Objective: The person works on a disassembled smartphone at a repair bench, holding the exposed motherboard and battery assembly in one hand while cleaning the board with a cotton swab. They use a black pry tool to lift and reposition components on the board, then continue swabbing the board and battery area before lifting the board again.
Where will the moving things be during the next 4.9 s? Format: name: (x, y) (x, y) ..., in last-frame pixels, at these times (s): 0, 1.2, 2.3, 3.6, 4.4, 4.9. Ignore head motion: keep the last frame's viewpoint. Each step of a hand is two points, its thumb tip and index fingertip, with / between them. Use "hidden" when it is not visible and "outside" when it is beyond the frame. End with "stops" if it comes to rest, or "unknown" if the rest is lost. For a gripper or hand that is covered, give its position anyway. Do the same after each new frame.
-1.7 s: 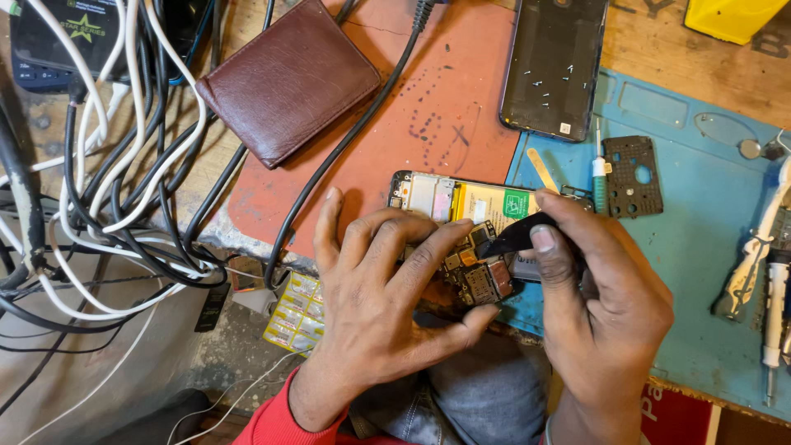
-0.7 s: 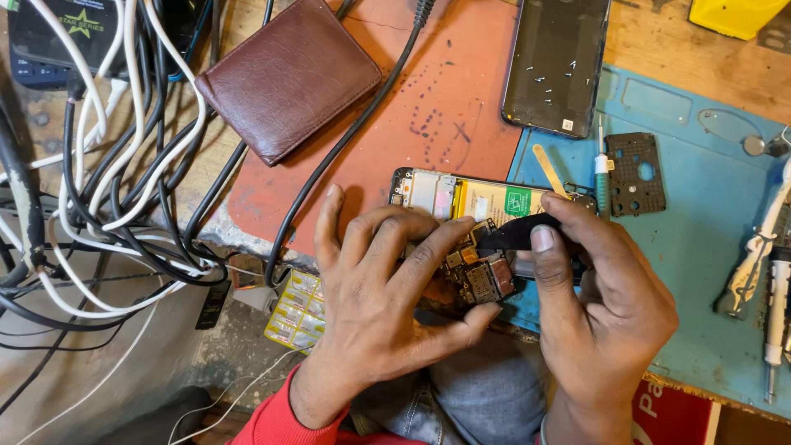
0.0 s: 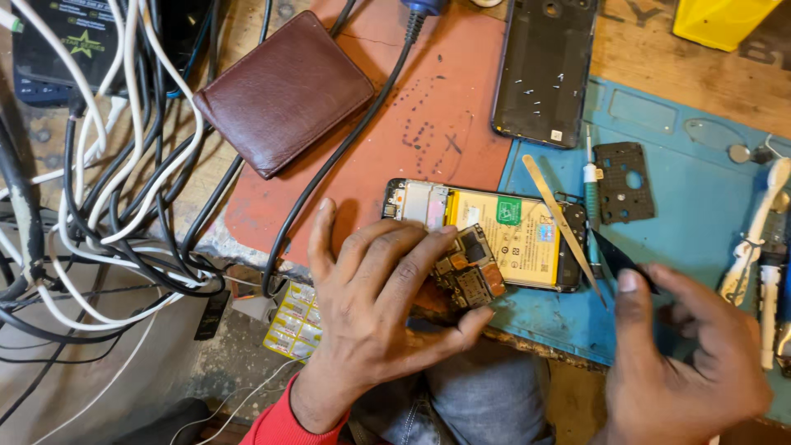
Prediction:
white and blue toothbrush: (754, 237) (531, 322) (554, 287) (585, 272) (527, 293) (525, 293)
left hand: (484, 304)/(445, 230) (480, 308)/(428, 223) stops
right hand: (635, 297)/(668, 286) (550, 356)/(553, 309) (550, 323)/(560, 294) (576, 296)/(590, 273) (522, 313)/(536, 283) (529, 309)/(544, 284)

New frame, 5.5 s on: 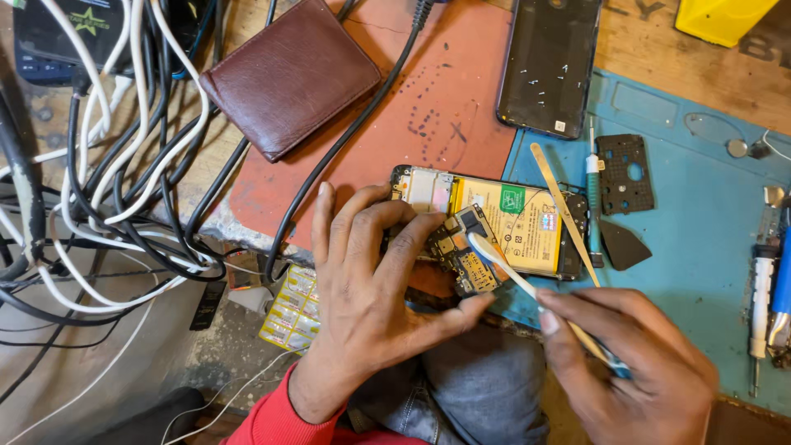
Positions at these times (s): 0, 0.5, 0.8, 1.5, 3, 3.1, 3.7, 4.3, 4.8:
phone motherboard: (468, 251) (469, 249) (471, 251) (467, 252) (480, 251) (482, 250) (485, 242) (480, 236) (478, 230)
black pry tool: (623, 246) (623, 246) (623, 246) (623, 246) (623, 246) (623, 246) (623, 246) (629, 247) (519, 256)
white and blue toothbrush: (545, 303) (530, 305) (548, 282) (539, 282) (705, 308) (740, 281) (693, 262) stops
left hand: (481, 296)/(432, 215) (478, 290)/(434, 214) (480, 292)/(434, 217) (481, 294)/(433, 216) (496, 290)/(443, 214) (500, 290)/(443, 213) (512, 285)/(441, 215) (519, 279)/(438, 206) (514, 272)/(434, 195)
right hand: (548, 306)/(554, 280) (535, 319)/(534, 292) (567, 303)/(579, 275) (553, 294)/(568, 275) (672, 309)/(688, 287) (732, 310)/(750, 292) (631, 275)/(668, 255) (627, 267)/(661, 259) (537, 246)/(560, 243)

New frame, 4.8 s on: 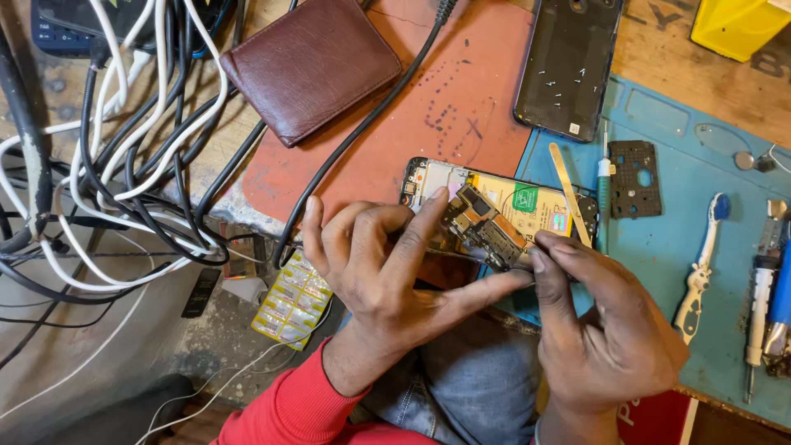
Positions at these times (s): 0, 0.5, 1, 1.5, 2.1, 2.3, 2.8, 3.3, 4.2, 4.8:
phone motherboard: (484, 229) (482, 234) (468, 232) stops
black pry tool: (534, 251) (503, 244) (492, 234) (483, 222) (478, 219) (479, 220) (482, 224) (480, 221) (483, 223) (516, 216)
left hand: (517, 272)/(443, 191) (498, 272)/(439, 196) (497, 280)/(391, 213) (492, 286)/(392, 215) (496, 284)/(399, 217) (497, 287)/(396, 217) (494, 284)/(397, 218) (495, 279)/(400, 216) (496, 276)/(402, 216) (487, 276)/(412, 222)
right hand: (541, 248)/(564, 245) (530, 241)/(546, 227) (500, 267)/(510, 241) (488, 269)/(497, 239) (483, 275)/(493, 239) (482, 275)/(491, 242) (485, 273)/(494, 238) (483, 267)/(492, 233) (495, 255)/(506, 234) (505, 219)/(526, 210)

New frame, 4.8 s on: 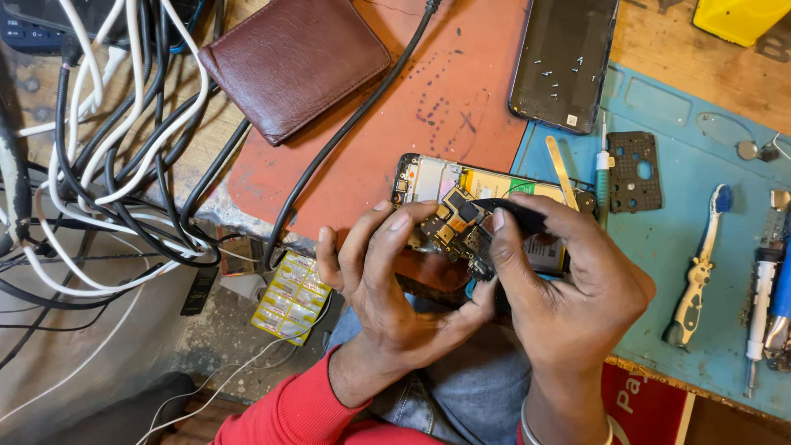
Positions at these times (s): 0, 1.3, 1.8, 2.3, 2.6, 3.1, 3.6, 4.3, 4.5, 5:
black pry tool: (512, 213) (550, 205) stops
white and blue toothbrush: (702, 265) (702, 265) (690, 270) (627, 278) (536, 265) (510, 275) (518, 257) (526, 252) (510, 254) (521, 251)
left hand: (485, 271)/(407, 219) (480, 272)/(405, 228) (471, 273)/(397, 218) stops
right hand: (502, 213)/(524, 204) (574, 217)/(617, 207) (682, 277)/(706, 279) (624, 288)/(650, 283) (526, 281)/(541, 257) (502, 285)/(513, 258) (519, 270)/(539, 247) (517, 269)/(533, 245) (509, 271)/(523, 246) (516, 269)/(533, 247)

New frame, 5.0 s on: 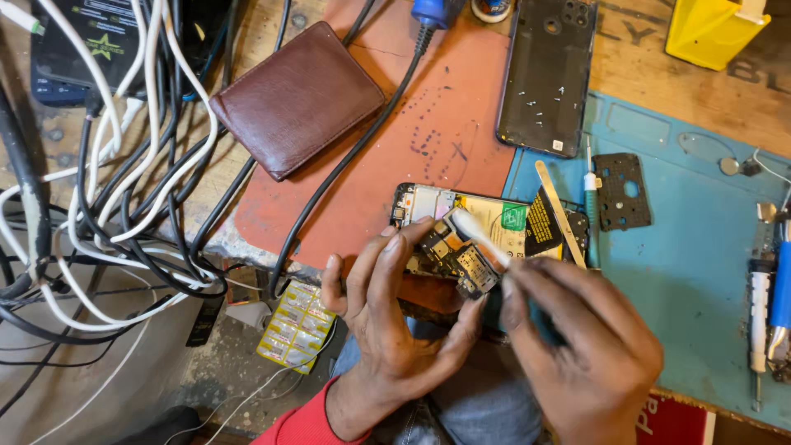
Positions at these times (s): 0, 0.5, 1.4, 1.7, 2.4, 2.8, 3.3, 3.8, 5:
white and blue toothbrush: (519, 271) (530, 292) (500, 258) (521, 280) (530, 287) (532, 289) (699, 281) (664, 263) (669, 275)
left hand: (470, 293)/(397, 237) (471, 295)/(398, 238) (471, 300)/(388, 234) (474, 300)/(392, 231) (475, 299)/(396, 235) (475, 300)/(394, 238) (479, 303)/(384, 231) (481, 301)/(368, 217) (485, 310)/(379, 226)
right hand: (517, 288)/(532, 265) (516, 301)/(531, 271) (500, 286)/(511, 260) (519, 294)/(527, 269) (519, 294)/(528, 268) (529, 300)/(535, 271) (688, 300)/(702, 274) (670, 282)/(690, 266) (583, 225)/(593, 201)

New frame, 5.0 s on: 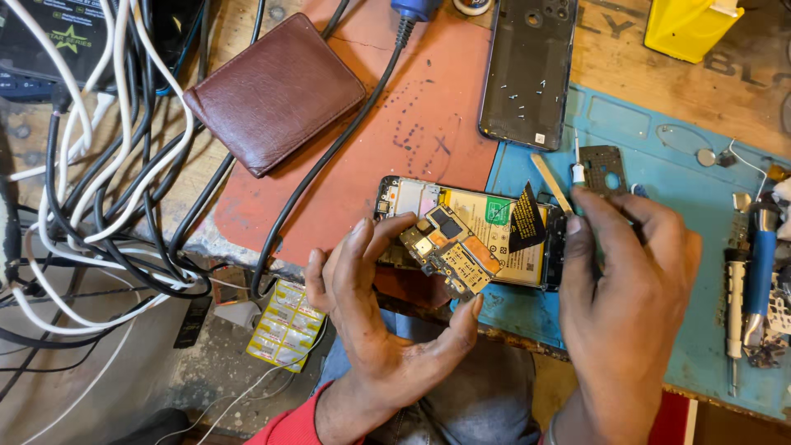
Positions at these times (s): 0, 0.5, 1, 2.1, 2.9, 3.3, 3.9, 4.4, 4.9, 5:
black pry tool: (525, 222) (547, 221) (494, 228) (466, 227) (472, 227) (463, 255) (456, 251) stops
left hand: (472, 304)/(363, 223) (476, 306)/(365, 223) (476, 305)/(368, 223) (473, 299)/(412, 291) (477, 299)/(412, 289) (485, 304)/(412, 294) stops
right hand: (567, 218)/(577, 195) (529, 215)/(552, 206) (523, 246)/(543, 220) (486, 244)/(503, 223) (482, 241)/(512, 222) (482, 290)/(488, 263) (472, 304)/(465, 263) (466, 301)/(471, 264) (478, 291)/(477, 260) (477, 282)/(475, 252)

